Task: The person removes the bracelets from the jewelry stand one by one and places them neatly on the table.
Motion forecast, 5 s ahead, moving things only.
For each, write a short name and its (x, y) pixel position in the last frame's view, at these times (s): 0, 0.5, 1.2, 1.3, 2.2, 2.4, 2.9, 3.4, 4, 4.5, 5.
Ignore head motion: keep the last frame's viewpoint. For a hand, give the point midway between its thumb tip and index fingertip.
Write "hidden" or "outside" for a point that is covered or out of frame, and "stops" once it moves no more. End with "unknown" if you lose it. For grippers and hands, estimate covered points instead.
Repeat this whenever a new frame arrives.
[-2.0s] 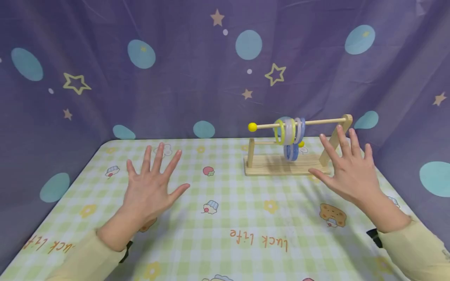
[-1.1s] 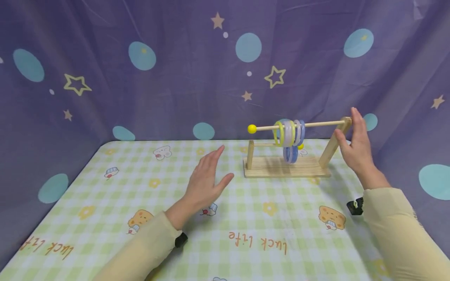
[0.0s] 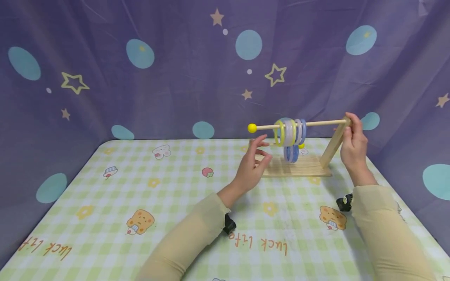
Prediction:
bright yellow bracelet: (279, 133) (279, 133) (281, 133) (281, 133) (266, 130) (260, 130) (244, 130) (218, 136) (186, 163) (155, 168) (146, 174)
left hand: (264, 146) (272, 141) (278, 141) (277, 141) (258, 137) (253, 136) (233, 135) (205, 138) (175, 156) (146, 160) (139, 165)

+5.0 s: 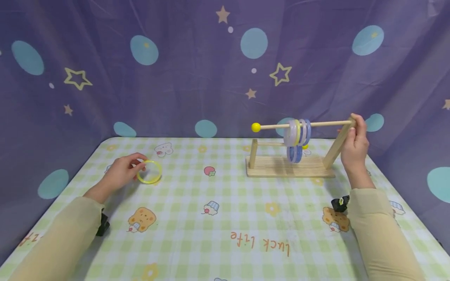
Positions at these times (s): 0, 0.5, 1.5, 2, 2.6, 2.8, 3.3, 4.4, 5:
pale lavender bracelet: (289, 133) (289, 133) (289, 133) (289, 133) (289, 133) (289, 133) (289, 133) (288, 134) (276, 134)
left hand: (142, 163) (144, 166) (159, 159) (206, 158) (254, 153) (265, 150) (279, 144) (282, 142) (270, 143)

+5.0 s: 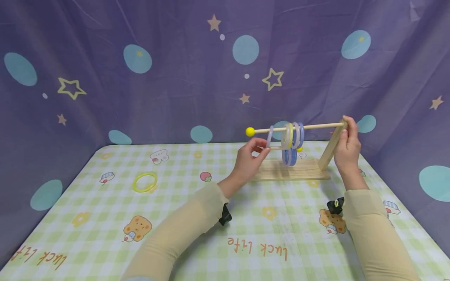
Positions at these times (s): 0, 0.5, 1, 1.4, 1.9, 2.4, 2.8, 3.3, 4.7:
pale lavender bracelet: (270, 137) (260, 137) (250, 134) (240, 133) (224, 144) (203, 162) (185, 164) (172, 174) (168, 181)
left hand: (265, 146) (255, 147) (246, 143) (236, 142) (216, 151) (193, 157) (178, 156) (167, 162) (168, 172)

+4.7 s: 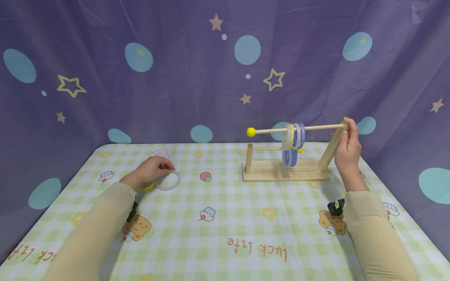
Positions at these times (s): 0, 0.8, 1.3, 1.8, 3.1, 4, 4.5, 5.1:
translucent pale pink bracelet: (287, 137) (287, 137) (287, 137) (287, 137) (287, 137) (284, 138) (273, 138) (259, 137)
left hand: (168, 171) (184, 163) (221, 158) (255, 153) (280, 146) (281, 146) (270, 146) (253, 146)

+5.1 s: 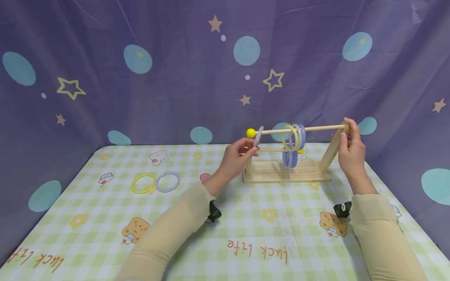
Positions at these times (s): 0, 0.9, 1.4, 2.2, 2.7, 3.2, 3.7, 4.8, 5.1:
translucent pale pink bracelet: (259, 137) (239, 136) (224, 145) (199, 164) (198, 172) (195, 177) (194, 178) stops
left hand: (253, 147) (232, 143) (214, 151) (189, 157) (192, 164) (191, 169) (191, 168) (203, 168) (228, 167)

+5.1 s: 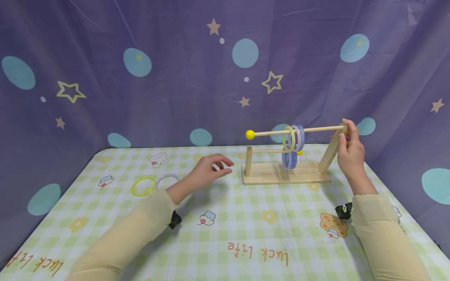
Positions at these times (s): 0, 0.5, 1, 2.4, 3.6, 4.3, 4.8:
pale yellow bracelet: (289, 139) (289, 139) (289, 139) (282, 140) (258, 141) (248, 139) (233, 138)
left hand: (228, 169) (265, 159) (282, 150) (278, 150) (252, 151) (239, 146) (223, 145)

